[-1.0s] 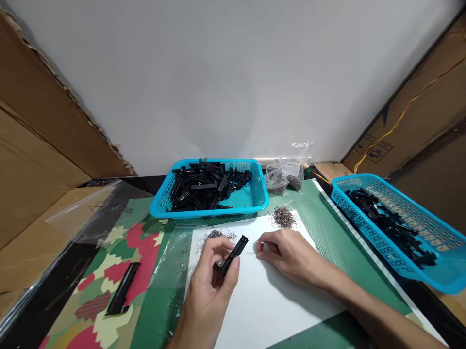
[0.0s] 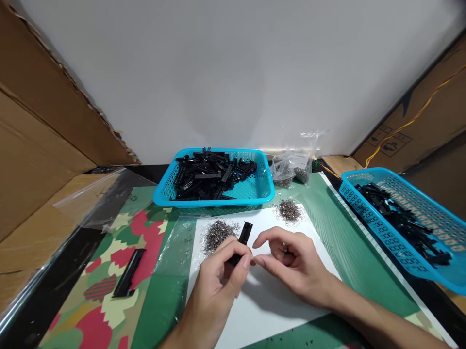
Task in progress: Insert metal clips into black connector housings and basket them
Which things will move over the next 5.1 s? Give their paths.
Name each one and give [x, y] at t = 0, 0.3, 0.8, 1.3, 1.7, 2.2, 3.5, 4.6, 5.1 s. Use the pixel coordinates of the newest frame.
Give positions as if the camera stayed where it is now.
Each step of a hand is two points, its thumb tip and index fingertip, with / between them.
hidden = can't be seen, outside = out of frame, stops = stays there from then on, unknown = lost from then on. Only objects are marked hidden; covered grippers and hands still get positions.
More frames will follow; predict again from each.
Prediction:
black connector housing: [242, 240] [245, 242] [248, 241] [243, 234] [255, 237] [256, 241] [257, 241] [260, 249] [260, 259]
thin metal pin tool: [285, 250] [284, 289] [279, 300] [285, 287] [290, 278] [284, 280] [288, 254] [291, 251] [296, 258]
left hand: [251, 254]/[251, 271] [249, 252]/[244, 277] [248, 253]/[249, 277] [252, 254]/[243, 223] [255, 261]/[257, 236] [255, 263]/[264, 238] [253, 260]/[266, 237] [257, 270]/[273, 243] [252, 261]/[256, 289]
right hand: [258, 259]/[255, 254] [270, 263]/[254, 272] [266, 269]/[260, 277] [272, 256]/[265, 260] [272, 260]/[265, 269] [275, 256]/[259, 264] [260, 261]/[253, 265] [256, 281]/[260, 277] [268, 259]/[261, 249]

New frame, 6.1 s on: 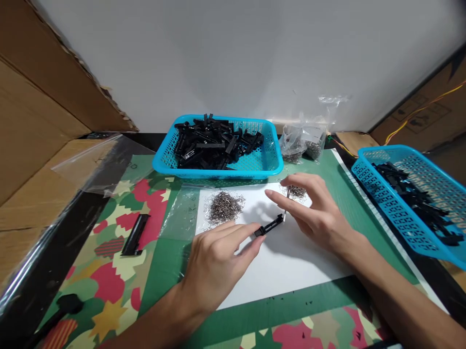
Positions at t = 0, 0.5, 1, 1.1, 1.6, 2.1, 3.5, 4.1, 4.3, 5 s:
black connector housing: [269, 226] [268, 231] [266, 232] [267, 232] [262, 231] [279, 241] [266, 215] [265, 213] [264, 212] [258, 209]
thin metal pin tool: [286, 202] [275, 208] [271, 207] [271, 208] [270, 212] [304, 168] hidden hidden hidden hidden
left hand: [258, 236]/[261, 228] [258, 236]/[264, 229] [259, 237]/[266, 229] [258, 237]/[265, 230] [257, 234]/[264, 234] [266, 255]/[283, 243] [252, 242]/[273, 240] [251, 242]/[273, 238] [253, 241]/[272, 235] [256, 231]/[261, 228]
right hand: [292, 200]/[271, 198] [267, 212]/[269, 220] [266, 215]/[267, 230] [265, 216]/[266, 232] [264, 218]/[262, 230] [298, 172]/[294, 179] [299, 201]/[295, 205] [296, 203]/[292, 205] [296, 201]/[295, 205] [292, 197]/[288, 199]

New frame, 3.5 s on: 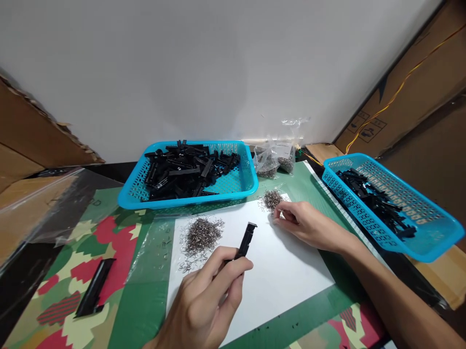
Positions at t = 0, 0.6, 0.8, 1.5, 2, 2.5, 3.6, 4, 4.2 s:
black connector housing: [245, 242] [245, 240] [244, 239] [239, 235] [239, 234] [241, 236] [238, 240] [237, 239] [233, 235]
left hand: [233, 275]/[253, 269] [233, 274]/[253, 267] [234, 273]/[253, 263] [238, 261]/[244, 256] [237, 259]/[242, 255] [237, 260]/[246, 255] [244, 263]/[249, 264] [245, 262]/[246, 270] [242, 260]/[243, 264]
right hand: [279, 219]/[276, 224] [278, 221]/[275, 224] [277, 220]/[277, 224] [273, 215]/[270, 218] [273, 215]/[271, 222] [273, 220]/[272, 223] [249, 252]/[254, 252] [244, 263]/[244, 262] [247, 263]/[240, 262]

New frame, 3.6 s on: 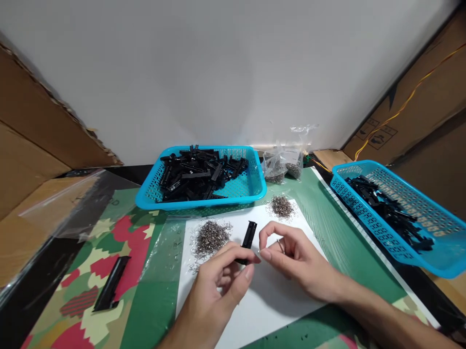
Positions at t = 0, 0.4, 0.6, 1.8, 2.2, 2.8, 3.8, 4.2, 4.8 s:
black connector housing: [248, 241] [246, 240] [242, 236] [246, 237] [260, 263] [264, 261] [265, 261] [266, 263] [265, 257]
left hand: [254, 264]/[257, 266] [254, 263]/[255, 271] [251, 261]/[251, 265] [252, 260]/[258, 264] [256, 276]/[267, 247] [262, 281]/[273, 262] [264, 285]/[275, 262] [266, 287]/[276, 264] [263, 283]/[276, 256]
right hand: [259, 253]/[263, 253] [253, 264]/[253, 263] [256, 264]/[249, 263] [273, 241]/[272, 247] [274, 237]/[274, 245] [275, 246]/[276, 256] [276, 250]/[276, 256] [276, 250]/[281, 259] [275, 248]/[271, 255]

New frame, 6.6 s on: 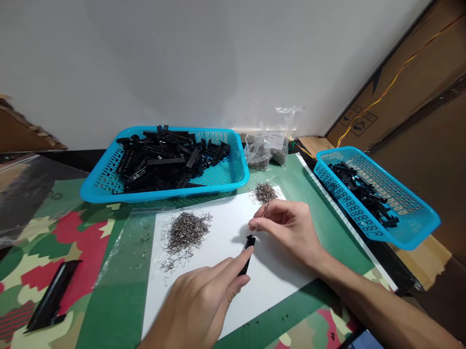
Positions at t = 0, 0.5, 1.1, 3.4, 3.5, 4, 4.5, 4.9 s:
black connector housing: hidden hidden hidden hidden hidden [210, 154] [210, 227] [227, 258]
thin metal pin tool: [263, 211] [260, 216] [258, 219] hidden hidden hidden [237, 203] [265, 204]
left hand: [241, 273]/[258, 249] [241, 273]/[258, 249] [241, 274]/[257, 250] [219, 263]/[215, 291] [221, 264]/[219, 288] [213, 269]/[215, 292] [191, 251]/[181, 213] [217, 258]/[223, 258]
right hand: [251, 221]/[257, 225] [247, 223]/[257, 231] [246, 227]/[258, 239] [208, 150]/[205, 148] [205, 150]/[202, 145] [213, 149]/[215, 143] [231, 221]/[226, 225] [256, 207]/[251, 211]

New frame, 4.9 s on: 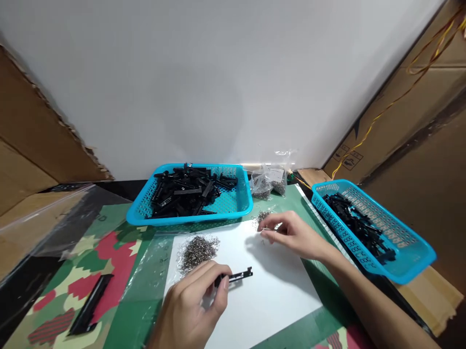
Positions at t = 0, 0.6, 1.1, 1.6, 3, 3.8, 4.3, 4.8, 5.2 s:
black connector housing: [234, 277] [238, 257] [234, 253] [240, 256] [236, 255] [234, 252] [227, 251] [241, 270] [245, 276]
thin metal pin tool: [268, 230] [268, 236] [260, 251] [249, 273] [258, 290] [256, 278] [258, 272] [271, 234] [267, 241]
left hand: [227, 275]/[231, 278] [231, 278]/[245, 264] [233, 277]/[241, 273] [238, 280]/[248, 282] [240, 276]/[242, 278] [241, 277]/[239, 285] [236, 276]/[234, 273] [241, 284]/[241, 266] [242, 294]/[252, 272]
right hand: [260, 232]/[256, 236] [261, 243]/[259, 241] [257, 252]/[258, 256] [239, 286]/[238, 285] [247, 282]/[241, 282] [242, 283]/[237, 282] [243, 276]/[240, 274] [251, 251]/[258, 250] [259, 261]/[260, 262]

